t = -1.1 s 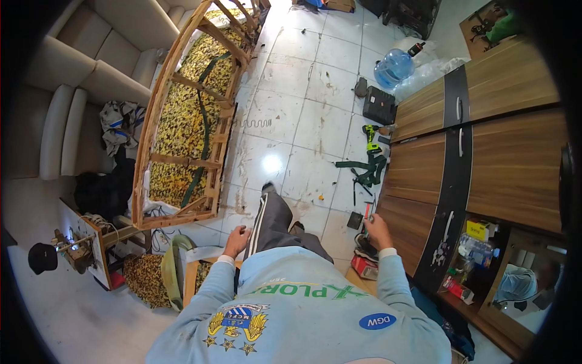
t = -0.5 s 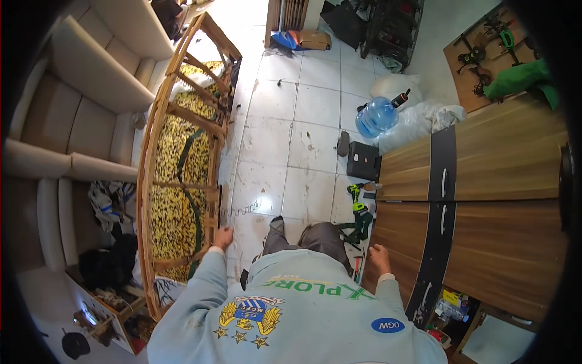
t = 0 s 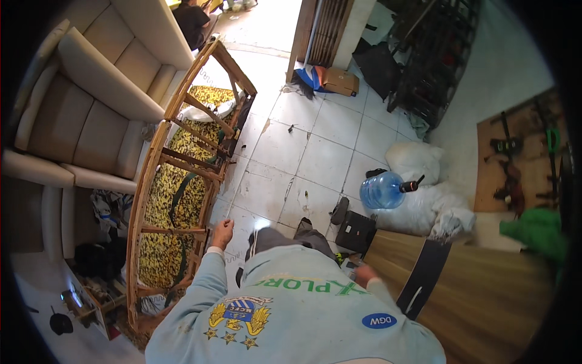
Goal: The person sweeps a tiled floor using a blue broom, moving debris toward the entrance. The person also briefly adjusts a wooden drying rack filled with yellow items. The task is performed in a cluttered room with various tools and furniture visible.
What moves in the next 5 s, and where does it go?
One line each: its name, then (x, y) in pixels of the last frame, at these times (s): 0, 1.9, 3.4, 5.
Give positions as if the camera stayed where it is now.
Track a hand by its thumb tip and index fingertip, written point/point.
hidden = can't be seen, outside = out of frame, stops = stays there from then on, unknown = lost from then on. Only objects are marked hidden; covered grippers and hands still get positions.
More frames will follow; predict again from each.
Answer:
long wooden plank: (299, 36) outside (487, 108) (466, 112)
left hand: (232, 221)/(229, 222) (244, 73)/(240, 77) (318, 72)/(312, 76) (334, 66)/(329, 69)
right hand: (356, 278)/(360, 275) outside (490, 90)/(493, 98) (541, 141)/(544, 147)

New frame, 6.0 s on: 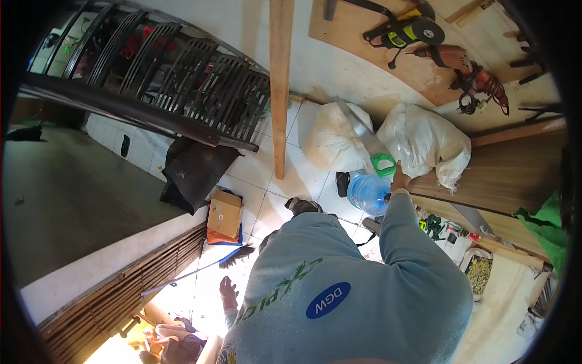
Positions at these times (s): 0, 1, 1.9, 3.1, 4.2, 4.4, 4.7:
hand saw with green handle: (366, 136) hidden hidden hidden (356, 156) stops
blue broom: (205, 268) (205, 268) (201, 269) (252, 253) (308, 258) (263, 279) (194, 281)
left hand: (227, 277)/(225, 275) (312, 311)/(317, 307) (333, 250)/(337, 248) (311, 283)/(316, 275) (358, 246)/(359, 240) (340, 236)/(342, 227) (306, 213)/(311, 203)
right hand: (395, 160)/(400, 167) (215, 243)/(209, 237) (159, 287)/(157, 288) (214, 262)/(214, 258) (264, 277)/(267, 277) (227, 285)/(233, 289) (180, 282)/(179, 280)

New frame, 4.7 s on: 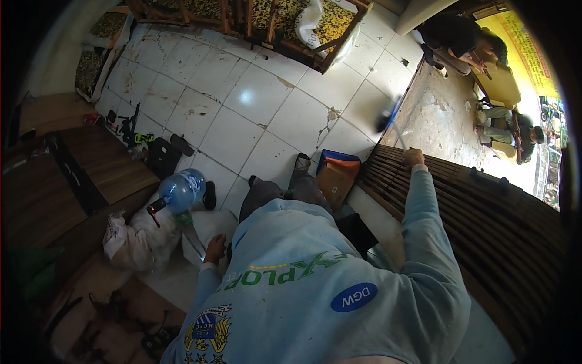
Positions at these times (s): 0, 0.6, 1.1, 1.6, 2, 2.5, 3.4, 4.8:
blue broom: (396, 129) (239, 173) (333, 159) (390, 141) (256, 157) (210, 133) (187, 106) (139, 85)
left hand: (224, 232)/(223, 231) (203, 210)/(204, 210) (211, 256)/(213, 256) (223, 240)/(220, 238) (229, 229)/(227, 228) (192, 238)/(196, 239) (195, 241)/(201, 241) (113, 181)/(116, 182)
right hand: (405, 156)/(406, 157) (307, 214)/(302, 205) (374, 191)/(375, 185) (409, 179)/(407, 174) (333, 183)/(327, 172) (233, 147)/(235, 139) (202, 104)/(204, 98) (135, 82)/(142, 78)

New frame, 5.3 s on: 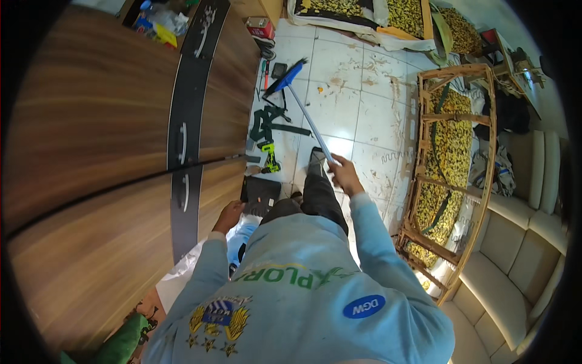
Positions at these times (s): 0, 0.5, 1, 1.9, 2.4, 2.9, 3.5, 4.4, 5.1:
blue broom: (303, 109) (357, 111) (329, 36) (405, 46) (394, 49) (403, 77) (405, 88) (392, 96) (372, 127)
left hand: (244, 205)/(241, 203) (236, 197)/(238, 198) (231, 106)/(231, 111) (240, 34)/(238, 37) (248, 46)/(246, 49) (255, 15)/(251, 18) (282, 23)/(279, 24) (251, 59)/(246, 64) (274, 34)/(272, 36)
right hand: (330, 164)/(331, 156) (381, 161)/(381, 157) (345, 62)/(344, 61) (400, 67)/(397, 68) (375, 80)/(378, 83) (389, 99)/(386, 99) (370, 122)/(372, 125) (366, 135)/(370, 139) (353, 172)/(355, 175)

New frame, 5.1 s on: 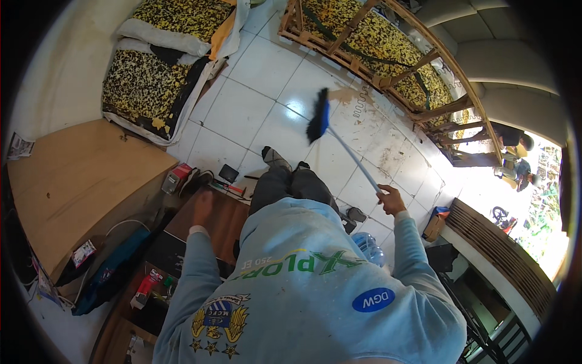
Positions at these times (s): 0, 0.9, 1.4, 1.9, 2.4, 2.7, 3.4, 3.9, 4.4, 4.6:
blue broom: (344, 146) (363, 116) (390, 139) (349, 149) (401, 149) (428, 164) (433, 166) (429, 180) (383, 178) (410, 178)
left hand: (210, 194)/(209, 192) (223, 224)/(220, 222) (263, 223)/(257, 219) (261, 190)/(255, 189) (275, 186)/(269, 186) (319, 207)/(313, 206) (339, 192)/(328, 189) (318, 204)/(312, 204) (319, 204)/(313, 203) (324, 217)/(317, 216)
right hand: (378, 194)/(378, 187) (367, 146)/(364, 141) (395, 174)/(393, 167) (372, 182)/(369, 175) (415, 185)/(414, 178) (434, 196)/(433, 190) (440, 192)/(436, 189) (443, 224)/(441, 218) (408, 201)/(403, 195) (432, 204)/(428, 199)

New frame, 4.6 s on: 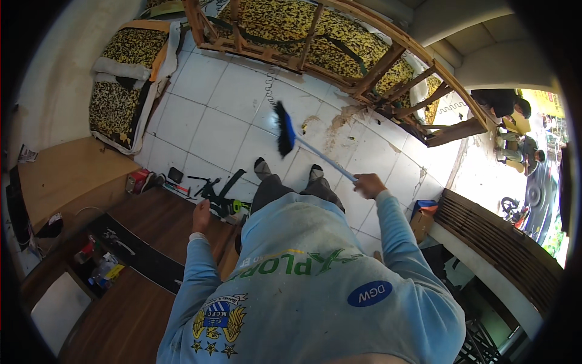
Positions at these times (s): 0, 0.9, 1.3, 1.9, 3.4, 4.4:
blue broom: (314, 151) (292, 182) (374, 182) (376, 145) (422, 175) (433, 212)
left hand: (208, 201)/(208, 202) (241, 210)/(241, 209) (252, 225)/(251, 227) (310, 223)/(303, 220) (352, 257)/(344, 255) (348, 262)/(343, 262)
right hand: (356, 182)/(354, 176) (341, 201)/(337, 195) (407, 216)/(406, 208) (391, 170)/(389, 168) (436, 198)/(433, 195) (446, 241)/(444, 234)

